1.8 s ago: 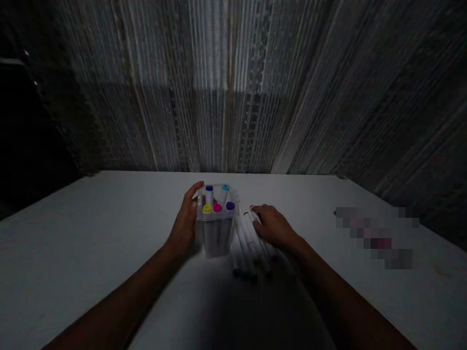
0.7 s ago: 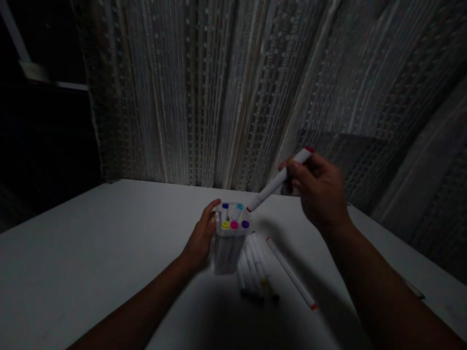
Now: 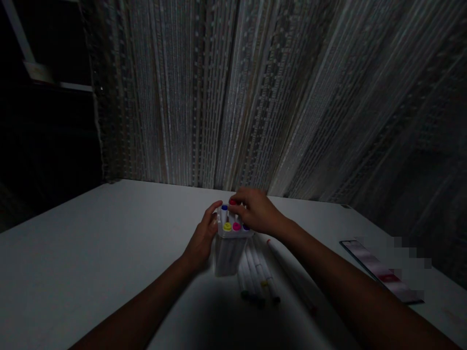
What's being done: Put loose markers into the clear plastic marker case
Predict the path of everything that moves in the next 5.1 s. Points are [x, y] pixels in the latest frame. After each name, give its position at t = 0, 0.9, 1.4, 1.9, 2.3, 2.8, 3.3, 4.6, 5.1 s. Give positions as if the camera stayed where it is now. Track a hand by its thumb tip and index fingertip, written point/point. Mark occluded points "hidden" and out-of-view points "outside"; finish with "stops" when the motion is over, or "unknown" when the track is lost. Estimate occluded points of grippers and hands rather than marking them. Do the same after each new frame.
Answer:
red-capped white marker: [233, 210] hidden hidden hidden hidden hidden [233, 223] hidden [234, 223]
right hand: [229, 205]/[230, 208] [235, 207]/[233, 209] [237, 213]/[236, 220] [245, 216]/[230, 221] [240, 219]/[231, 226] [251, 226]/[238, 232] [242, 221]/[233, 230] [237, 225]/[232, 233] [246, 231]/[235, 229]

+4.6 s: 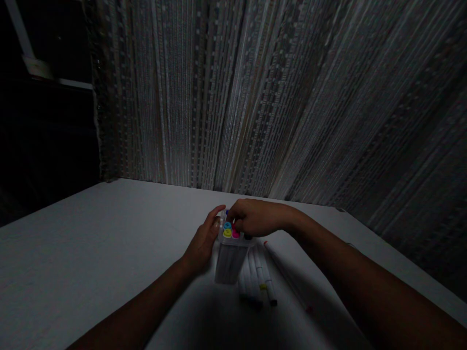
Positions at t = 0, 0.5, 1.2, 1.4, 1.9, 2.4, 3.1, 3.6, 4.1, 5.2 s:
red-capped white marker: hidden [235, 226] [236, 224] [236, 222] [236, 228] [236, 227] [245, 234] [244, 228] [243, 221] [238, 236]
left hand: [218, 220]/[224, 207] [218, 221]/[224, 206] [217, 219]/[224, 206] [217, 223]/[223, 205] [225, 250]/[221, 204] [232, 251]/[225, 207] stops
right hand: [238, 227]/[232, 236] [247, 234]/[235, 231] [230, 238]/[231, 230] [225, 234]/[233, 231] [235, 229]/[230, 226] [232, 241]/[232, 234] [245, 237]/[234, 234] [241, 225]/[237, 232] [246, 201]/[244, 209] [266, 214]/[267, 223]

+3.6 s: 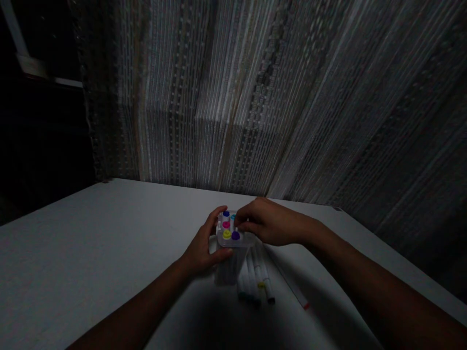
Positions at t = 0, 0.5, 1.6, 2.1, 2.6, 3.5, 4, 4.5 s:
red-capped white marker: [244, 229] [243, 222] [238, 237] [238, 237] [237, 237] [240, 238] [241, 240] [242, 242]
orange-capped white marker: [285, 275] [285, 275] [285, 275] [287, 261] [278, 200] [268, 202] [264, 206] [254, 213]
right hand: [241, 226]/[237, 233] [246, 202]/[244, 210] [267, 214]/[267, 224] [282, 253]/[279, 251] [266, 199]/[275, 197] [260, 199]/[268, 197] [258, 204]/[263, 200] [253, 212]/[253, 206]

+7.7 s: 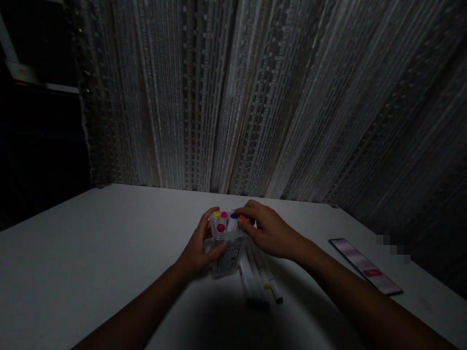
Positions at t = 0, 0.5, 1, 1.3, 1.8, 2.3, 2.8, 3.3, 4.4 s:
dark brown-capped white marker: [266, 271] [266, 271] [274, 269] [278, 269] [283, 266] [280, 269] stops
right hand: [239, 220]/[230, 216] [257, 216]/[250, 217] [258, 241]/[254, 236] [258, 242]/[254, 237] [259, 241]/[253, 236] [257, 216]/[258, 214] [303, 194]/[293, 194] unknown

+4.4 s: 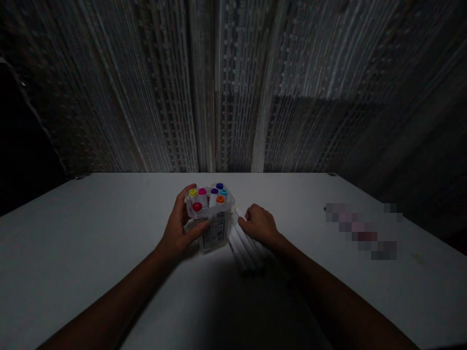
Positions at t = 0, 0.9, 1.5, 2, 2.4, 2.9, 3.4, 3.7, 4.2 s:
red-capped white marker: [198, 208] [200, 207] [200, 207] [196, 198] [196, 197] [198, 199] [196, 198] stops
yellow-capped white marker: [252, 242] [266, 198] [192, 164] [194, 192] [196, 201] [197, 208] stops
dark brown-capped white marker: [261, 247] [261, 247] [261, 247] [261, 247] [261, 247] [261, 247] [261, 247] [280, 255] [297, 259]
right hand: [241, 217]/[246, 220] [271, 179]/[280, 168] [207, 163]/[208, 126] [198, 191]/[187, 182] [197, 203]/[194, 200] [219, 194]/[208, 194] [257, 211]/[258, 218] [251, 223]/[257, 227] [253, 223]/[257, 225]

